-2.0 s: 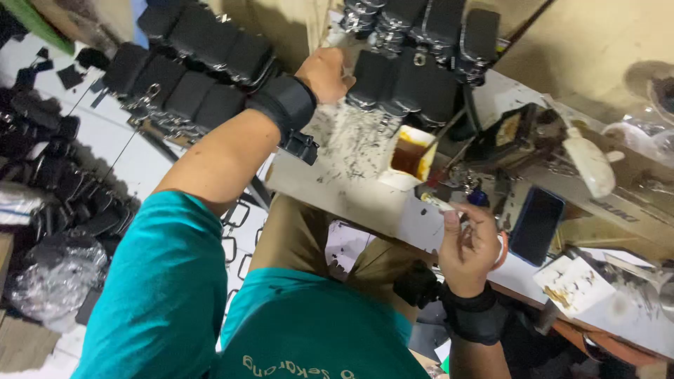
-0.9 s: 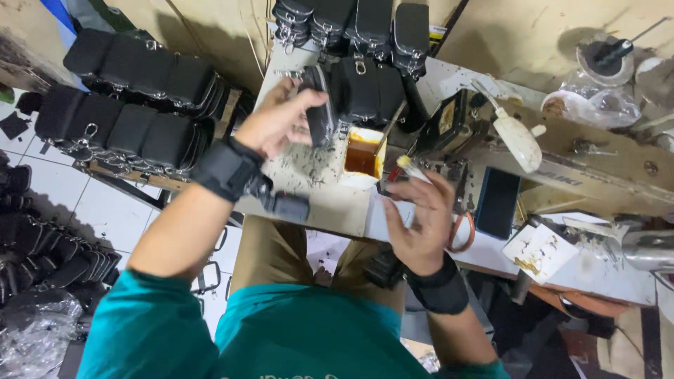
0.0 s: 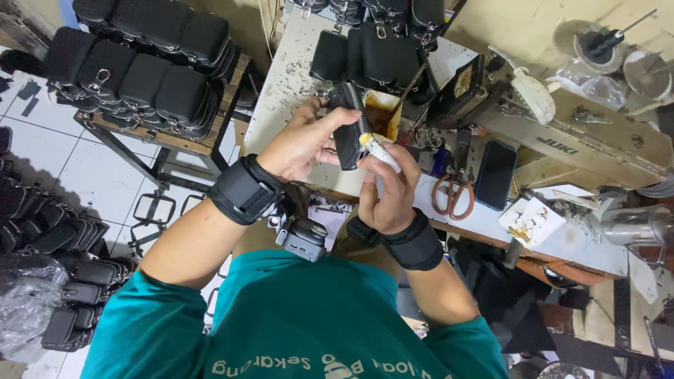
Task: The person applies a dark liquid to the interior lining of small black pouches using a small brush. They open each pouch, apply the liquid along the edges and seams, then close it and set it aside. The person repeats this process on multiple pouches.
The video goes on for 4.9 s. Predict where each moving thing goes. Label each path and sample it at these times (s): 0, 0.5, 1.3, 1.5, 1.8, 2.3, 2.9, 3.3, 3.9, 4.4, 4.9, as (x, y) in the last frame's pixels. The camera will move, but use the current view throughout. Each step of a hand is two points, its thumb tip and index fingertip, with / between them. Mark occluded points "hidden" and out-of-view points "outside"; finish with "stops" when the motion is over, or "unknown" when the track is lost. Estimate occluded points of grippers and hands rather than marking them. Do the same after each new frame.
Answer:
black zip pouch with white lining: (349, 125) (356, 117) (360, 137) (361, 134) (355, 121) (349, 124) (363, 148) (336, 185) (344, 181) (344, 187) (323, 194)
small white glue brush: (380, 154) (438, 118) (429, 114) (433, 114) (423, 115) (419, 112) (439, 123) (390, 126) (402, 111) (391, 119) (377, 134)
left hand: (357, 112)/(337, 105) (361, 96)/(347, 98) (331, 174)/(327, 130) (350, 161)/(349, 153) (350, 159)/(348, 146) (349, 177)/(350, 142) (301, 159)/(309, 162) (311, 150)/(315, 138) (306, 146)/(315, 146) (308, 152)/(314, 156) (304, 147)/(309, 148)
right hand: (374, 172)/(372, 161) (372, 156)/(435, 132) (399, 141)/(438, 115) (397, 141)/(436, 116) (371, 149)/(433, 121) (382, 142)/(432, 112) (410, 142)/(447, 122) (373, 154)/(396, 129) (373, 140)/(400, 114) (375, 147)/(395, 124) (376, 144)/(379, 131)

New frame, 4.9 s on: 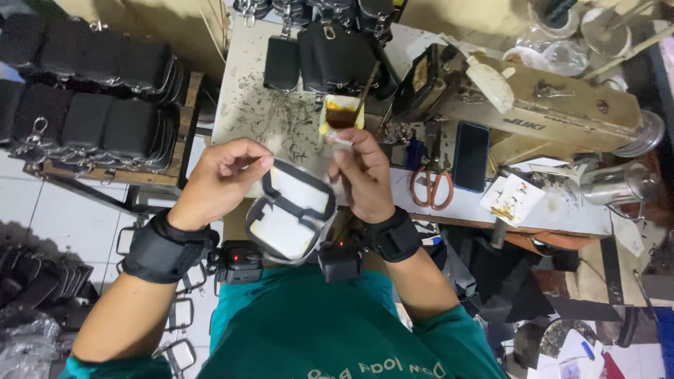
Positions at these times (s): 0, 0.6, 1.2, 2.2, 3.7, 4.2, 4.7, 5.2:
black zip pouch with white lining: (292, 211) (306, 172) (292, 152) (310, 153) (255, 167) (260, 167) (263, 173) (262, 173)
small white glue brush: (339, 141) (366, 114) (360, 112) (363, 115) (350, 129) (361, 136) (296, 185) (287, 188)
left hand: (266, 165)/(272, 165) (246, 141)/(252, 125) (245, 142)/(258, 129) (297, 202)/(295, 198) (248, 178)/(249, 161) (251, 179)/(250, 157) (249, 181)/(251, 159) (249, 182)/(252, 163)
right hand: (339, 152)/(341, 138) (354, 142)/(371, 120) (339, 141)/(367, 113) (330, 140)/(370, 106) (353, 133)/(348, 122) (366, 133)/(358, 124) (302, 187)/(299, 180) (296, 191)/(285, 185)

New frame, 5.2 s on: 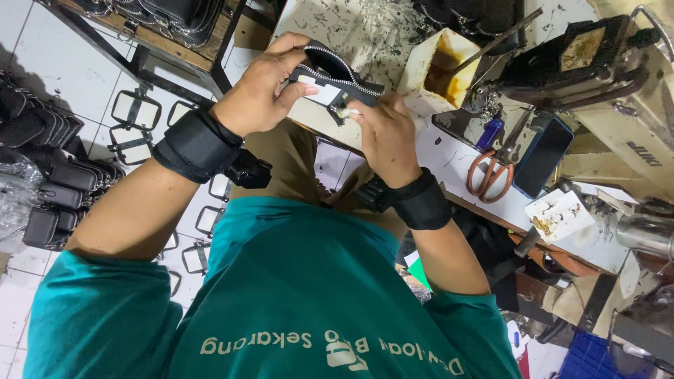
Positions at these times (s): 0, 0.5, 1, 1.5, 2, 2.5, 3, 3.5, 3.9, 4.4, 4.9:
black zip pouch with white lining: (329, 82) (329, 82) (329, 81) (331, 81) (331, 80) (303, 59) (311, 56) (341, 58) (347, 57) (355, 67) (363, 73)
small white glue brush: (350, 112) (349, 116) (350, 116) (354, 119) (358, 121) (456, 66) (453, 76) (364, 112) (339, 129) (370, 130) (375, 132)
left hand: (308, 88)/(321, 64) (310, 89)/(321, 63) (309, 90)/(321, 62) (311, 91)/(322, 64) (311, 89)/(324, 60) (271, 18)/(290, 42) outside/(314, 13) (305, 3)/(339, 33) (316, 8)/(347, 35) (334, 26)/(360, 67) (340, 25)/(363, 61)
right hand: (359, 118)/(349, 106) (362, 124)/(349, 117) (361, 126)/(349, 120) (359, 118)/(350, 110) (370, 129)/(358, 122) (459, 66)/(457, 59) (457, 72)/(457, 61) (391, 112)/(357, 111) (364, 134)/(329, 124) (412, 144)/(363, 133) (397, 153)/(368, 143)

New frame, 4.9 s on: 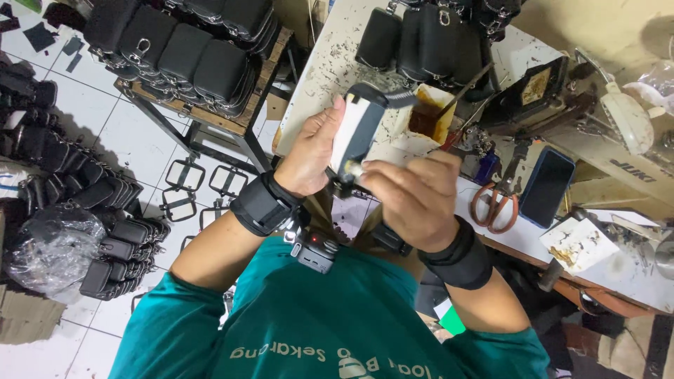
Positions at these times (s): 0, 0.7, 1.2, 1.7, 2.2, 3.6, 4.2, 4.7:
black zip pouch with white lining: (358, 131) (355, 132) (361, 135) (357, 140) (364, 147) (337, 129) (329, 138) (335, 139)
small white glue brush: (357, 169) (353, 182) (354, 177) (370, 174) (465, 110) (446, 122) (441, 127) (416, 153)
left hand: (336, 99)/(357, 121) (333, 94)/(353, 121) (341, 98)/(363, 131) (351, 105)/(359, 144) (296, 100)/(341, 115) (329, 141)/(305, 137) (316, 150)/(296, 145) (322, 147)/(302, 142)
right hand: (374, 183)/(354, 178) (373, 196)/(348, 187) (378, 187)/(351, 179) (399, 179)/(383, 180) (492, 117)/(478, 109) (448, 122)/(446, 118) (448, 121)/(446, 113) (426, 156)/(423, 146)

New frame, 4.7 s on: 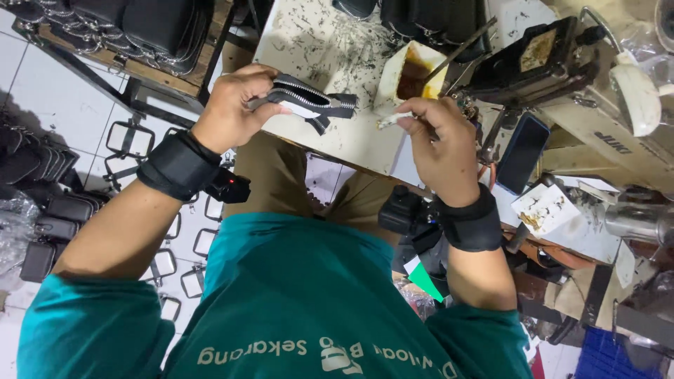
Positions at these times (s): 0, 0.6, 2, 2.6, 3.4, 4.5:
black zip pouch with white lining: (301, 101) (301, 107) (303, 118) stops
small white glue brush: (394, 119) (417, 84) hidden (329, 138) hidden hidden
left hand: (287, 112)/(262, 105) (286, 116)/(274, 107) (286, 125)/(280, 116) (286, 124)/(280, 115) (284, 126)/(282, 117) (288, 125)/(276, 120)
right hand: (404, 122)/(401, 110) (423, 84)/(418, 78) (344, 137)/(334, 123) (345, 143)/(330, 135) (341, 135)/(334, 126) (342, 134)/(330, 123)

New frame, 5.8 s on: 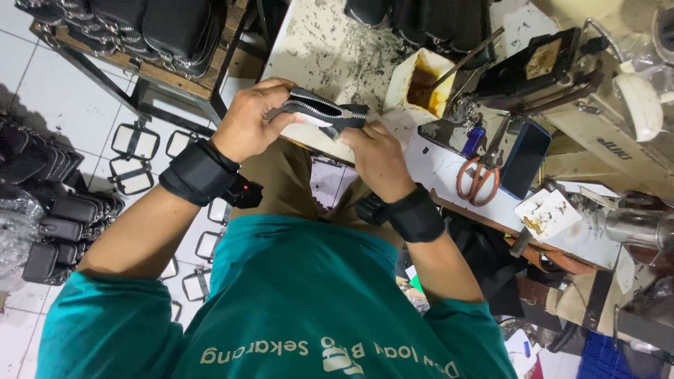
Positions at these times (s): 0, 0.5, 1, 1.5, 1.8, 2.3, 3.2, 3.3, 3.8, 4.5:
black zip pouch with white lining: (318, 113) (299, 83) (298, 82) (329, 79) (338, 77) (342, 81) (352, 96) (352, 92) (348, 100) (349, 123)
small white glue brush: hidden (435, 83) (423, 84) (407, 112) (346, 125) (344, 136) (359, 136) (343, 153) (368, 129) (454, 60)
left hand: (302, 119)/(288, 114) (272, 70)/(284, 72) (262, 67)/(290, 57) (301, 59)/(320, 60) (309, 54)/(330, 59) (320, 67)/(341, 89) (325, 71)/(346, 77) (326, 70)/(350, 79) (328, 75)/(350, 82) (341, 105)/(353, 86)
right hand: (353, 137)/(339, 135) (443, 80)/(438, 71) (431, 75)/(427, 69) (426, 110)/(421, 103) (360, 133)/(337, 131) (364, 152)/(340, 142) (375, 144)/(354, 139) (358, 165)/(334, 161) (389, 135)/(364, 134) (487, 73)/(478, 63)

